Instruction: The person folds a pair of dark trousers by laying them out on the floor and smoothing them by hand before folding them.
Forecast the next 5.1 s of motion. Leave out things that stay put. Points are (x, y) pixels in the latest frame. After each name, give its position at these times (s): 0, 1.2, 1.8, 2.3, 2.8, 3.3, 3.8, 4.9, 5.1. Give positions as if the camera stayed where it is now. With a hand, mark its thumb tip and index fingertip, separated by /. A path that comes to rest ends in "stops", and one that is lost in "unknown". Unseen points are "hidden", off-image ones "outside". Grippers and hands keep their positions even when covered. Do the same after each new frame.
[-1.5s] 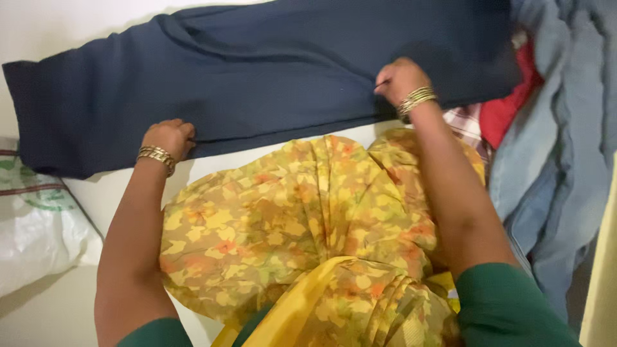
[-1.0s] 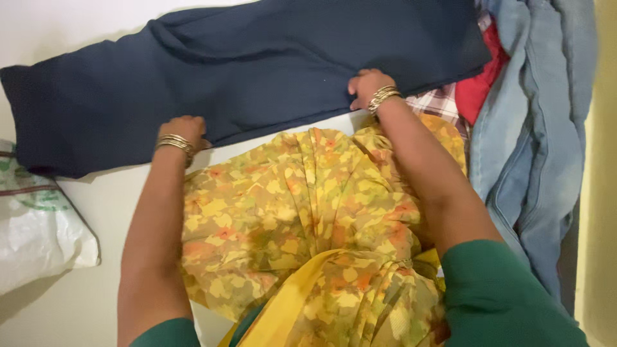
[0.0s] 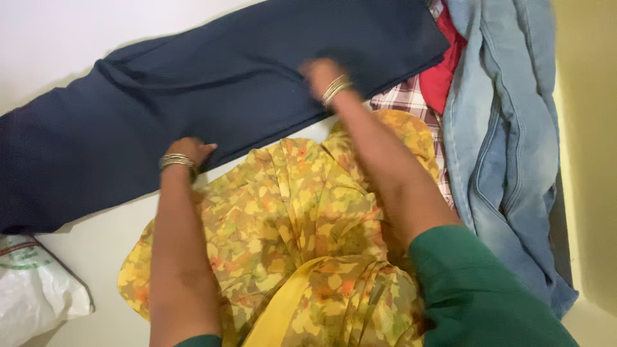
left hand: (216, 146)/(202, 153) (145, 138)/(112, 133) (168, 118)/(142, 103) (168, 109)/(139, 94) (146, 114)/(107, 110) (230, 112)/(198, 96) (223, 114)/(191, 97) (239, 144)/(234, 131) (184, 127)/(176, 117)
right hand: (315, 77)/(306, 71) (269, 83)/(268, 54) (158, 122)/(136, 101) (265, 29)/outside (359, 13)/outside (264, 100)/(262, 69) (270, 98)/(272, 67) (283, 129)/(281, 102) (279, 124)/(274, 102)

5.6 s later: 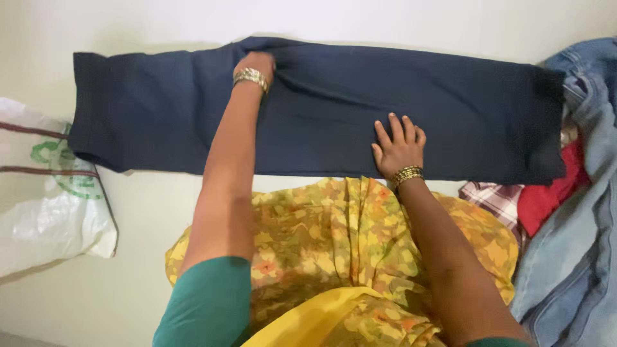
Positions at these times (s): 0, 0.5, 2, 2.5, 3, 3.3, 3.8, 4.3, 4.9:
left hand: (265, 65)/(267, 64) (174, 104)/(141, 91) (134, 91)/(94, 72) (146, 131)/(108, 118) (293, 158)/(290, 125) (231, 129)/(207, 101) (168, 108)/(135, 102) (328, 137)/(318, 104) (303, 107)/(293, 83)
right hand: (374, 145)/(378, 123) (376, 145)/(379, 125) (384, 141)/(387, 122) (383, 144)/(385, 122) (363, 154)/(359, 134) (361, 156)/(364, 132) (355, 148)/(357, 125) (361, 145)/(364, 118) (372, 88)/(383, 70)

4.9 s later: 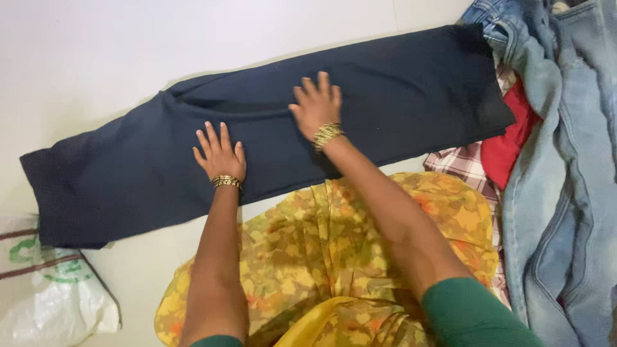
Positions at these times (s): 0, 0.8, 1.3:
left hand: (238, 143)/(221, 123) (234, 135)/(213, 112) (232, 132)/(210, 112)
right hand: (292, 108)/(299, 88) (403, 57)/(427, 29) (418, 56)/(439, 29)

